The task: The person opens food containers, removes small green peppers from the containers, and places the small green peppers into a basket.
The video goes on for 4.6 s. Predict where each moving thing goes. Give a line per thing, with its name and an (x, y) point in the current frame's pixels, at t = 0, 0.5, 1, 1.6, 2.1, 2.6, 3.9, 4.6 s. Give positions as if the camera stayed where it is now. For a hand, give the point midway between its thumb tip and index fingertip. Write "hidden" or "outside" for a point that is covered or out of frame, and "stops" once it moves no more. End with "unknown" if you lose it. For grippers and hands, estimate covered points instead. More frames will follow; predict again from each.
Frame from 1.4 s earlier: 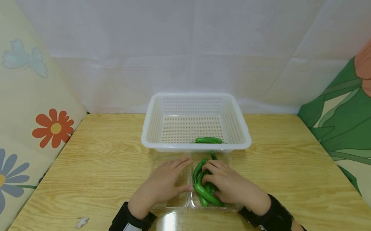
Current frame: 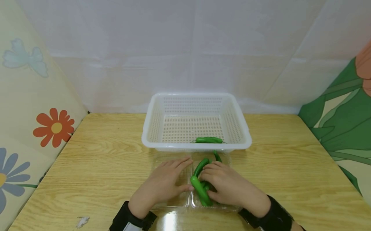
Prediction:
small green pepper: (201, 191) (204, 192) (204, 190) (205, 189) (205, 186) (206, 181) (209, 160) (216, 148)
right hand: (210, 187) (210, 184) (205, 189) (206, 190) (206, 187) (205, 181) (216, 156) (226, 147)

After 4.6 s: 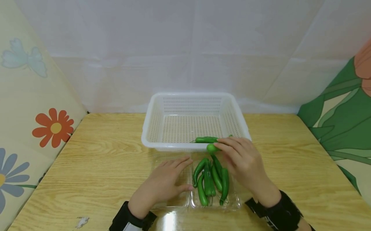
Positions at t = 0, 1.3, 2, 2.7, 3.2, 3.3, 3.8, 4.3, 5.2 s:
small green pepper: (216, 148) (225, 138) (225, 138) hidden hidden hidden hidden hidden hidden
right hand: (225, 147) (235, 139) (233, 139) (234, 138) (232, 140) (231, 140) (220, 163) (217, 180) (215, 184)

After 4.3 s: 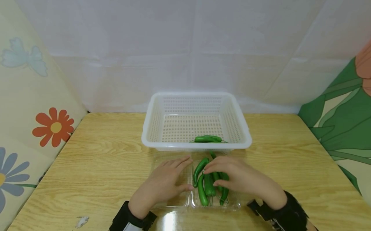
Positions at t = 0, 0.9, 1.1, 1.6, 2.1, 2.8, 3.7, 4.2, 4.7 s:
right hand: (217, 180) (216, 184) (216, 187) (216, 190) (218, 190) (219, 190) (219, 188) (218, 189) (212, 190)

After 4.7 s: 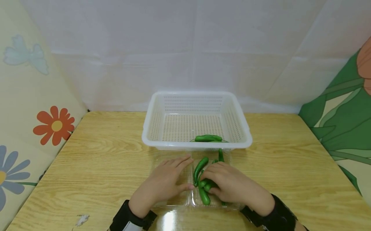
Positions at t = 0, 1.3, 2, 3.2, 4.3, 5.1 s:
pair of small green peppers: (208, 184) (205, 181) (207, 175) (215, 159) (227, 139) (228, 138)
right hand: (212, 189) (207, 186) (208, 176) (220, 159) (230, 141) (234, 138)

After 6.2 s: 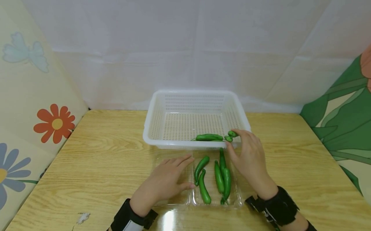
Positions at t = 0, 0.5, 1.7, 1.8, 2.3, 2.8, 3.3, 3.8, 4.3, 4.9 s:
pair of small green peppers: (231, 136) (231, 136) (216, 137) stops
small green pepper: (227, 184) (227, 184) (227, 184) (227, 184) (227, 184) (227, 184) (227, 184) (227, 184) (226, 187) (222, 190)
right hand: (238, 136) (238, 136) (235, 140) (234, 142) (229, 161) (231, 177) (230, 184) (231, 187) (231, 190) (230, 193)

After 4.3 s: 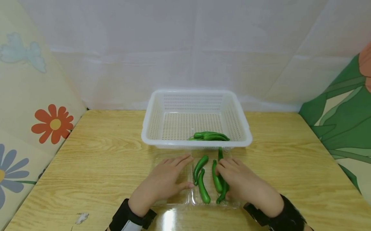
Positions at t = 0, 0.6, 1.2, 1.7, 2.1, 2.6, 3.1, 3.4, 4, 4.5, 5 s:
small green pepper: (224, 187) (221, 190) (217, 186) (217, 186) (220, 183) (223, 175) (217, 166) (216, 162) (219, 152) (225, 143) (227, 140)
right hand: (230, 190) (229, 192) (226, 189) (225, 189) (228, 187) (232, 177) (228, 169) (225, 163) (229, 152) (236, 145) (236, 142)

